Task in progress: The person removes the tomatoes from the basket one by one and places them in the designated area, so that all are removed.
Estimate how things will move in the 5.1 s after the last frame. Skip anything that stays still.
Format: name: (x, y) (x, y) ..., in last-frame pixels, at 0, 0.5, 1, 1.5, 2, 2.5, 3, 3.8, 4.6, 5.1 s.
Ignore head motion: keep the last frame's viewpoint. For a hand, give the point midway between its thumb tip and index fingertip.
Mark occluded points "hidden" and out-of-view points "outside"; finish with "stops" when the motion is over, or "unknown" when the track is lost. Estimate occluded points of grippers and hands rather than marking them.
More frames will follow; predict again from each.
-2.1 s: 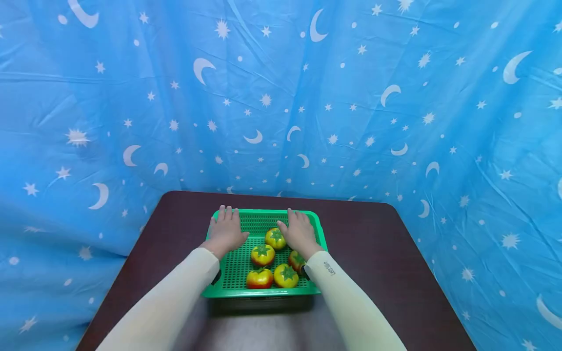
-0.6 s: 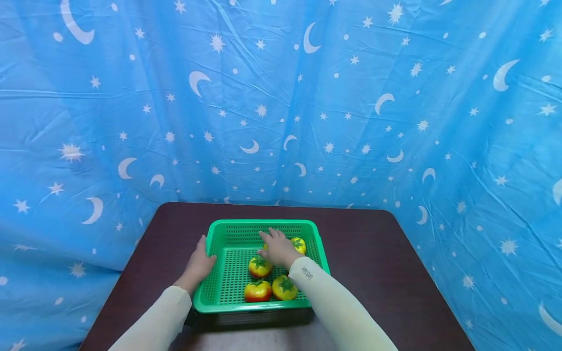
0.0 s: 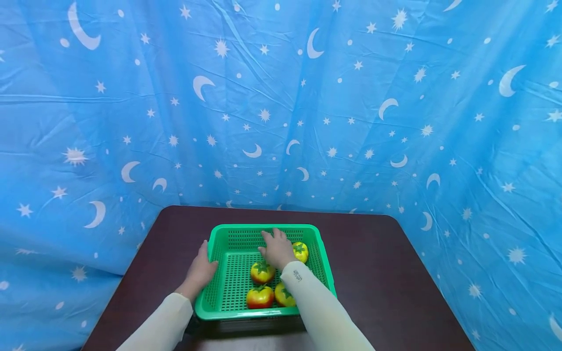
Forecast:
yellow-red tomato: hidden (273, 253) (275, 252) (275, 252) (274, 249) (278, 245) (282, 235) (304, 219) (326, 222) (334, 227)
right hand: (253, 240) (260, 249) (264, 251) (264, 254) (261, 247) (266, 244) (271, 233) (293, 217) (316, 220) (324, 224)

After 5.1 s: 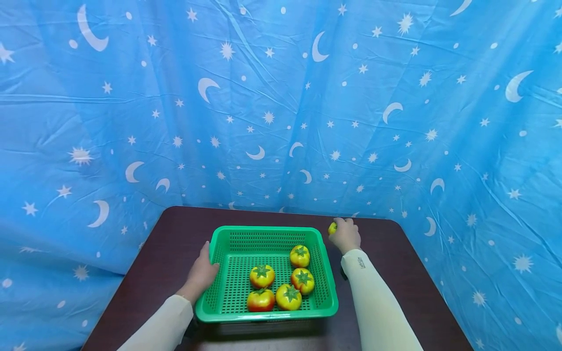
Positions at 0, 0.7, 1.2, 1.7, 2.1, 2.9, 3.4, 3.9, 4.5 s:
yellow-red tomato: (336, 230) (339, 238) (337, 237) (337, 241) (336, 244) stops
right hand: (326, 228) (328, 237) (327, 236) (327, 239) (327, 243) stops

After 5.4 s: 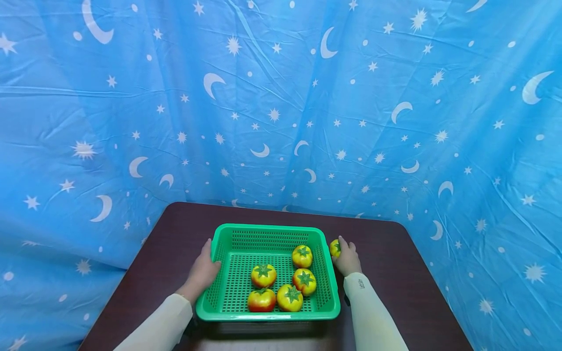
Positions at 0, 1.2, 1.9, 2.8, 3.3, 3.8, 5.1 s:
right hand: (331, 247) (329, 220) (308, 209) unknown

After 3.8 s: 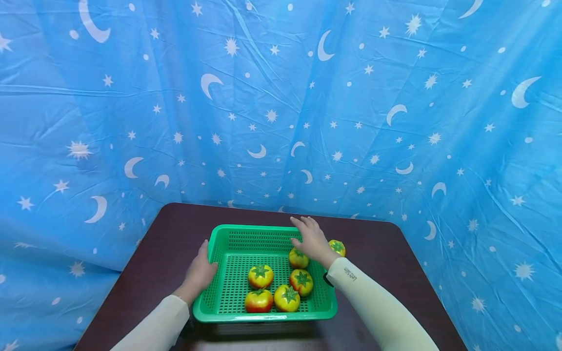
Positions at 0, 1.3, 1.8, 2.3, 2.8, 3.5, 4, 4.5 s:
yellow-red tomato: (299, 257) (299, 257) (298, 257) (297, 257) (297, 258) (297, 251) (298, 249) (302, 242)

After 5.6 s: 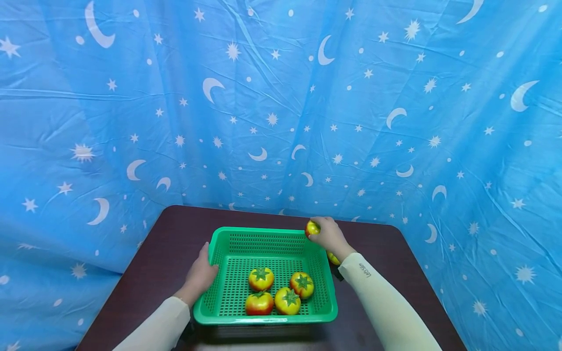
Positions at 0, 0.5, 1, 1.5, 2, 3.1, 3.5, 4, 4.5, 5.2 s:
yellow-red tomato: (314, 230) (322, 227) (335, 225) (346, 227) (354, 230) (361, 240) (361, 244) (361, 250) (358, 254) (355, 257)
right hand: (303, 229) (312, 225) (325, 223) (337, 225) (345, 229) (353, 240) (353, 245) (353, 249) (349, 253) (346, 258)

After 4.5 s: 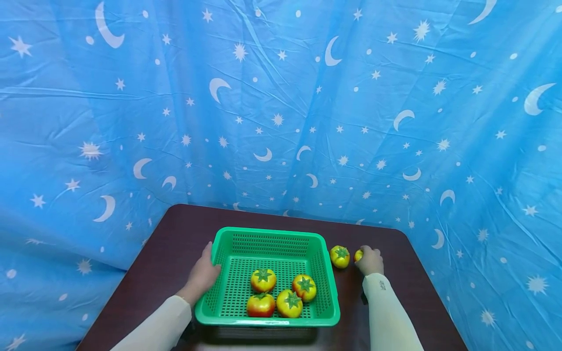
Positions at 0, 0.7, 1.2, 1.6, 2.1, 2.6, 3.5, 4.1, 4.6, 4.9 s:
right hand: (353, 256) (350, 261) (352, 258) (350, 257) (351, 256) (352, 259) (351, 253) (350, 248) (345, 236) (335, 228)

